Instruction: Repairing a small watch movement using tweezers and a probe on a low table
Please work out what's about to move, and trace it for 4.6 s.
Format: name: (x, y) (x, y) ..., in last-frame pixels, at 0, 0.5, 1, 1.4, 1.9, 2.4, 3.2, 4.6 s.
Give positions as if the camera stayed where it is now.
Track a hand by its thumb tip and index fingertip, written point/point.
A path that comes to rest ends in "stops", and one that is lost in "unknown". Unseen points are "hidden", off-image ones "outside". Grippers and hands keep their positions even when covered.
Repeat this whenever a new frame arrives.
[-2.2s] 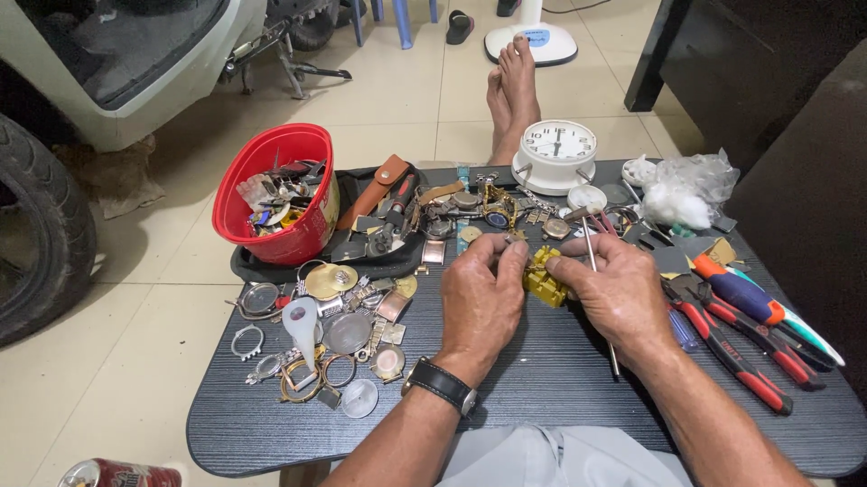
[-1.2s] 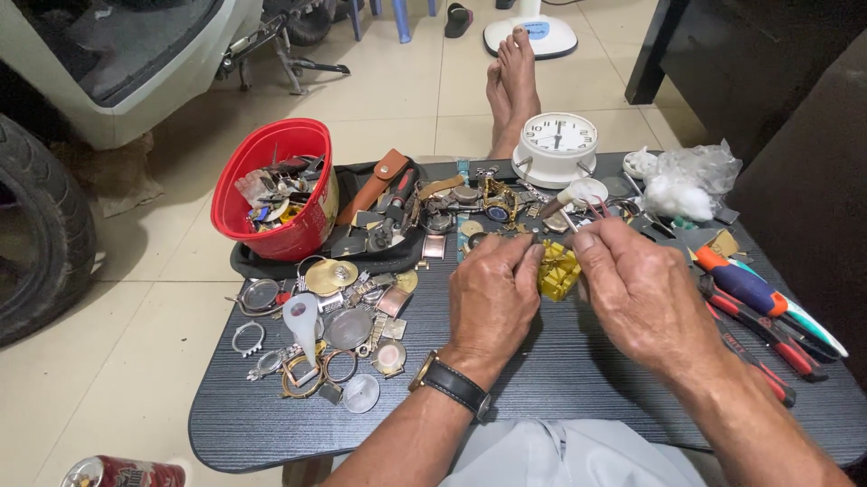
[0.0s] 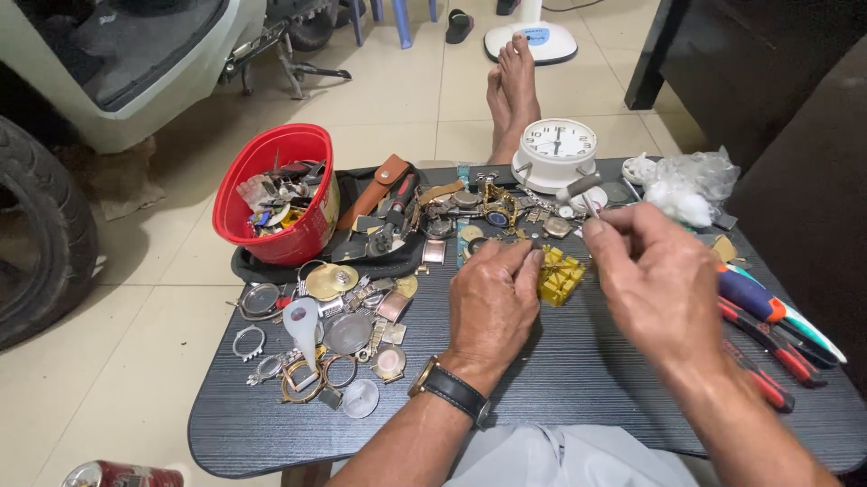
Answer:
small metal watchmaker's hammer: (592, 208) (571, 264) (575, 264) (571, 262) (580, 222) (594, 209) (572, 254) (581, 251)
wristwatch with thin metal band: hidden hidden hidden hidden (585, 273) (607, 276) hidden (545, 266)
left hand: (534, 259)/(536, 264) (528, 253)/(529, 247) (533, 250)/(534, 241) (538, 253)/(539, 244) (539, 259)/(538, 251) (541, 262)/(542, 257) (528, 254)/(542, 246) (514, 249)/(517, 243)
right hand: (599, 231)/(596, 235) (541, 295)/(566, 264) (541, 292)/(571, 263) (542, 295)/(566, 267) (602, 254)/(594, 227) (616, 235)/(605, 213) (550, 279)/(559, 269) (559, 277)/(568, 267)

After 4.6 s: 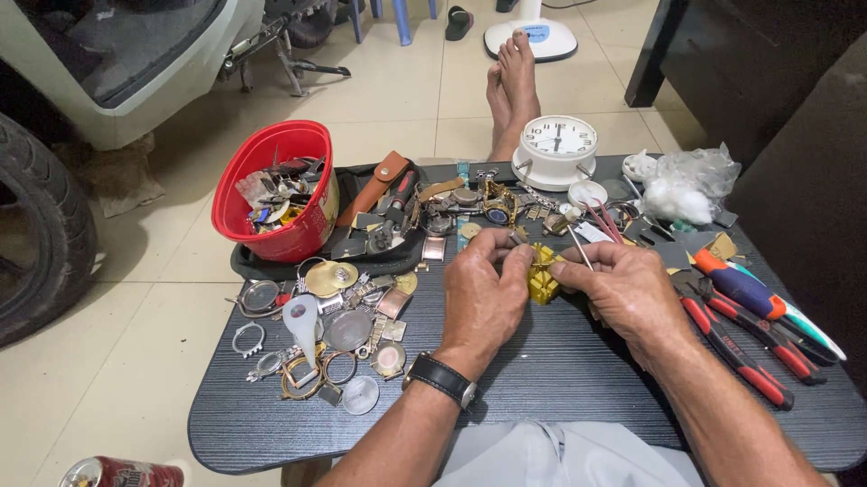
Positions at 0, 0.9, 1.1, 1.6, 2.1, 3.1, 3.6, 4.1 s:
small metal watchmaker's hammer: (580, 249) (578, 236) (581, 228) (596, 198) (576, 242) (572, 249) stops
wristwatch with thin metal band: (545, 264) hidden hidden (610, 277) (584, 271) (542, 263) stops
left hand: (513, 246)/(516, 240) (527, 245)/(536, 239) (534, 253)/(537, 250) (540, 256)/(540, 246) (528, 246)/(533, 244) (496, 237)/(507, 234) (512, 268)/(517, 263) (500, 262)/(511, 260)
right hand: (558, 274)/(567, 264) (580, 249)/(570, 256) (596, 253)/(595, 237) (614, 223)/(608, 203) (558, 267)/(567, 256) (559, 276)/(565, 267) stops

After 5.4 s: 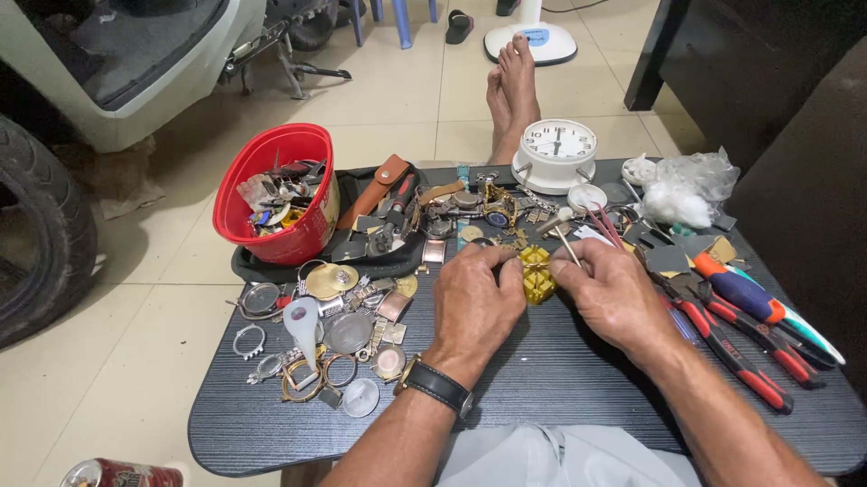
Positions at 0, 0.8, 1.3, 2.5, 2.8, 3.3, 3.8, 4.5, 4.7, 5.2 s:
small metal watchmaker's hammer: (566, 246) (587, 244) (586, 247) (584, 248) (583, 233) (596, 215) (593, 213) (591, 220) (584, 232) (600, 221)
yellow slotted watch band holder block: (536, 275) (542, 271) (545, 274) (553, 273) (557, 274) (561, 275) (562, 274) (563, 269) stops
wristwatch with thin metal band: (539, 266) (554, 264) (553, 268) hidden hidden (604, 277) (605, 274) (606, 272) hidden hidden
left hand: (512, 263)/(516, 259) (508, 236)/(495, 192) (524, 238)/(529, 234) (533, 236)/(539, 231) (542, 242)/(545, 238) (551, 255)/(551, 255) (552, 256)/(554, 254) (554, 250)/(558, 248) (550, 255)/(561, 255) (556, 247)/(555, 246)
right hand: (552, 273)/(554, 268) (574, 266)/(570, 259) (568, 267)/(569, 260) (584, 248)/(569, 250) (592, 253)/(575, 251) (616, 237)/(604, 226) (613, 233)/(610, 229) (616, 240)/(609, 226) (610, 255)/(597, 253) (583, 246)/(588, 240)

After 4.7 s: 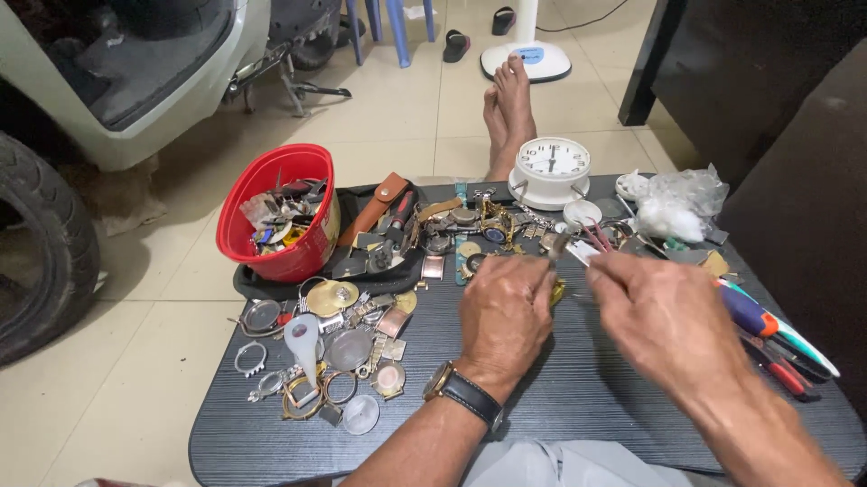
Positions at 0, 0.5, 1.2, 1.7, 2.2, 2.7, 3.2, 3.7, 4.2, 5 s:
small metal watchmaker's hammer: (578, 256) (594, 245) (569, 262) (568, 265) (566, 266) (563, 276) (565, 267) (581, 264) (595, 233) (558, 286)
left hand: (546, 278)/(556, 279) (551, 271)/(550, 269) (526, 263)/(538, 264) (534, 266)/(542, 270) (546, 266)/(554, 278) (548, 268)/(550, 274) (549, 268)/(552, 276) (544, 279)/(545, 281) (546, 278)/(547, 277) (531, 270)/(533, 272)
right hand: (604, 278)/(592, 276) (577, 269)/(583, 262) (569, 283)/(560, 288) (569, 286)/(559, 288) (564, 285)/(557, 286) (550, 305)/(551, 294) (561, 287)/(550, 291) (607, 286)/(596, 266) (612, 254)/(603, 237) (529, 318)/(545, 288)

